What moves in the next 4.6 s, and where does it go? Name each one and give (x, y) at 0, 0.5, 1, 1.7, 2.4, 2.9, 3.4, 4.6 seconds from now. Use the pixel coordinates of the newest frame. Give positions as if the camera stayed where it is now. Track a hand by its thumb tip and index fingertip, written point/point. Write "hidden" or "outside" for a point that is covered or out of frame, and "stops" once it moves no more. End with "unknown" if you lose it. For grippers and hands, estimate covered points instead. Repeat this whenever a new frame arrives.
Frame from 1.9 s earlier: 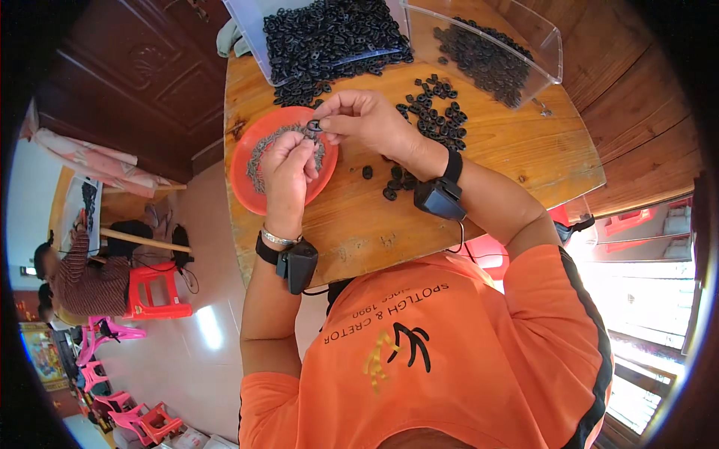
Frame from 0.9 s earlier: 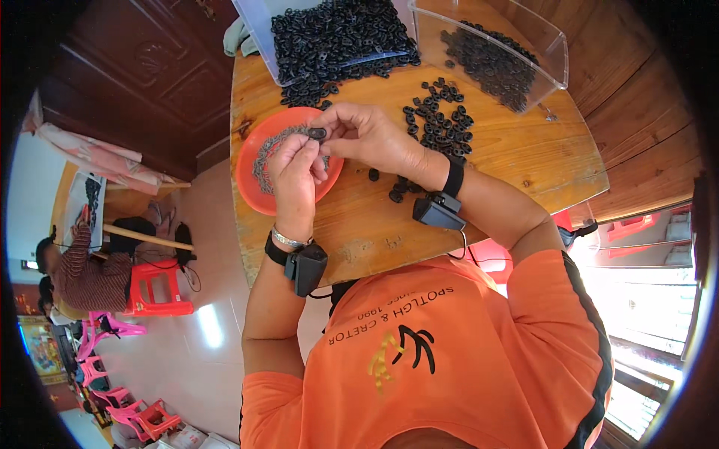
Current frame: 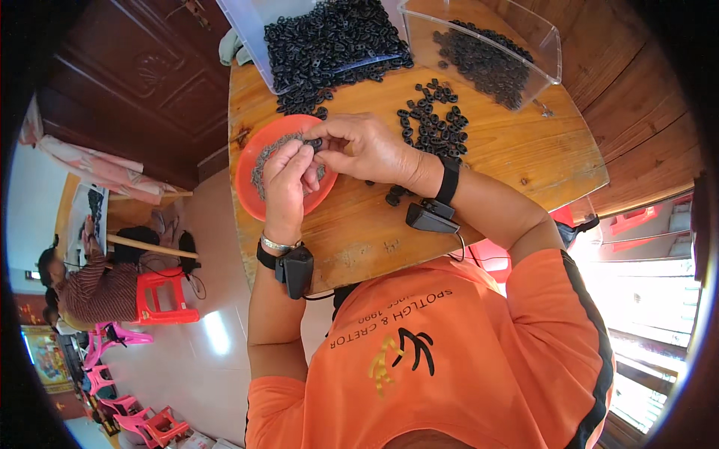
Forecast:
left hand: (306, 146)/(315, 160) (305, 150)/(316, 161) (308, 150)/(319, 163) (305, 152)/(318, 163) (302, 144)/(313, 153) (308, 145)/(320, 157) (315, 146)/(323, 157) (250, 139)/(258, 141)
right hand: (322, 159)/(310, 136) (321, 160)/(306, 139) (324, 157)/(309, 142) (320, 156)/(313, 146) (444, 26)/(443, 17) (432, 78)/(434, 79) (418, 102)/(421, 99) (301, 193)/(293, 186)

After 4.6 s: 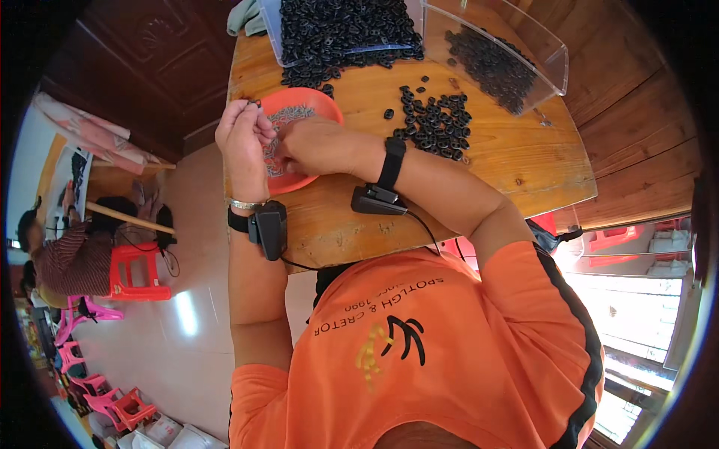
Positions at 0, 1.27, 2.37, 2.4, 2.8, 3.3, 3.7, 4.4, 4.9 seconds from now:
small black plastic insert: (255, 103) (257, 105) (290, 110) (290, 110) (291, 111) (290, 111) (280, 109) (284, 109) (305, 116)
left hand: (251, 105)/(259, 108) (253, 107)/(263, 112) (290, 114)/(292, 125) (290, 115)/(293, 125) (291, 115)/(293, 127) (288, 115)/(294, 123) (280, 111)/(285, 121) (284, 113)/(290, 122) (302, 118)/(309, 128)
right hand: (294, 169)/(287, 160) (298, 142)/(295, 134) (296, 98)/(304, 104) (295, 99)/(304, 104) (291, 105)/(301, 105) (295, 99)/(302, 99) (398, 73)/(404, 72) (390, 113)/(387, 103) (344, 118)/(337, 107)

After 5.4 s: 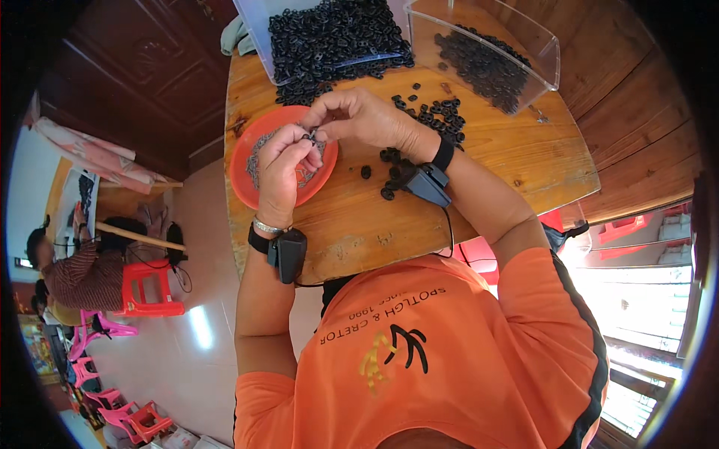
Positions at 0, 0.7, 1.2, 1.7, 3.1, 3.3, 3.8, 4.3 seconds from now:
small black plastic insert: (307, 137) (293, 131) (297, 133) (300, 133) (299, 135) hidden hidden hidden
black oval plastic shell: (315, 132) (304, 119) (306, 120) (308, 121) (306, 126) (302, 131) stops
left hand: (303, 140)/(312, 147) (289, 134)/(299, 141) (298, 136)/(303, 144) (301, 138)/(305, 147) (299, 141)/(304, 149) (299, 140)/(303, 150) (299, 138)/(305, 148) (298, 138)/(311, 143)
right hand: (319, 136)/(309, 127) (312, 123)/(302, 116) (313, 122)/(303, 115) (316, 119)/(306, 116) (313, 125)/(304, 122) (311, 132)/(303, 128) (313, 135)/(301, 128) (312, 145)/(306, 128)

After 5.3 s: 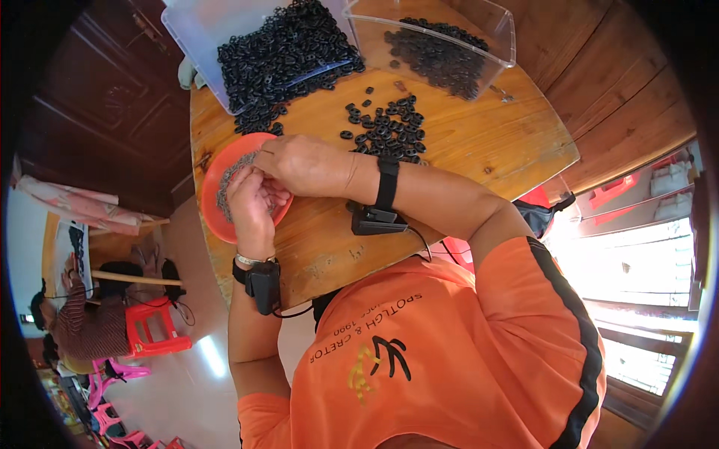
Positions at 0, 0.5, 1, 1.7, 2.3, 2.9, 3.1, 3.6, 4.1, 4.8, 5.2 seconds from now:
small black plastic insert: hidden hidden hidden hidden hidden hidden (287, 136) (258, 149) (230, 164) (197, 166) (203, 166)
right hand: (273, 177)/(268, 168) (385, 8)/outside (363, 85)/(364, 88) (355, 114)/(357, 106) (372, 111)/(372, 105) (352, 112)/(349, 98) (285, 132)/(280, 128) (246, 155)/(238, 159) (240, 160)/(234, 160) (274, 197)/(273, 187) (272, 174)/(273, 166)

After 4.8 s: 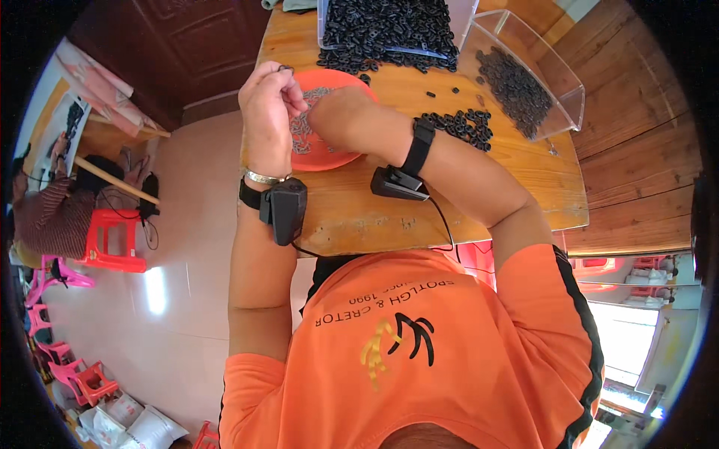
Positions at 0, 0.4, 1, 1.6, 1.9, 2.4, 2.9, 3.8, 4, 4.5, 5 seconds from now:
small black plastic insert: (285, 68) (291, 72) (343, 91) (337, 89) (336, 89) (332, 89) (322, 87) (336, 92) (343, 93) (356, 100) (344, 92)
black oval plastic shell: hidden hidden hidden hidden hidden hidden hidden hidden (388, 117) (373, 93) (353, 95)
left hand: (283, 72)/(290, 84) (291, 74)/(296, 85) (341, 96)/(341, 110) (336, 94)/(338, 104) (336, 94)/(336, 104) (334, 96)/(335, 107) (321, 90)/(325, 101) (333, 94)/(336, 104) (341, 96)/(344, 108) (353, 101)/(356, 113) (335, 93)/(344, 106)
right hand: (332, 140)/(333, 131) (338, 118)/(341, 111) (350, 81)/(357, 95) (347, 80)/(343, 89) (350, 77)/(346, 86) (343, 84)/(341, 91) (383, 66)/(382, 67) (411, 143)/(409, 130) (395, 125)/(390, 115) (378, 98)/(367, 88) (365, 94)/(354, 88)

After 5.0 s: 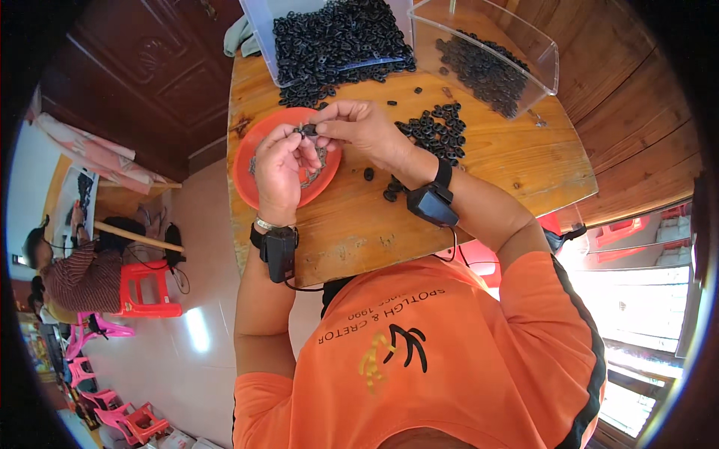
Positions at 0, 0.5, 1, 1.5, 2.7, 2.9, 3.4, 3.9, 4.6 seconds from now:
black oval plastic shell: (310, 130) (313, 140) (326, 125) (325, 129) (319, 135) (319, 134) (318, 138) (320, 140) (324, 143)
left hand: (291, 134)/(303, 144) (300, 138)/(310, 145) (313, 141)/(319, 150) stops
right hand: (320, 126)/(310, 123) (322, 142)/(321, 143) (331, 120)/(322, 118) (329, 127)/(323, 125) (328, 147)/(317, 128) (329, 147)/(314, 125) (329, 149)/(311, 135) (329, 153)/(309, 137) (330, 151)/(315, 134)

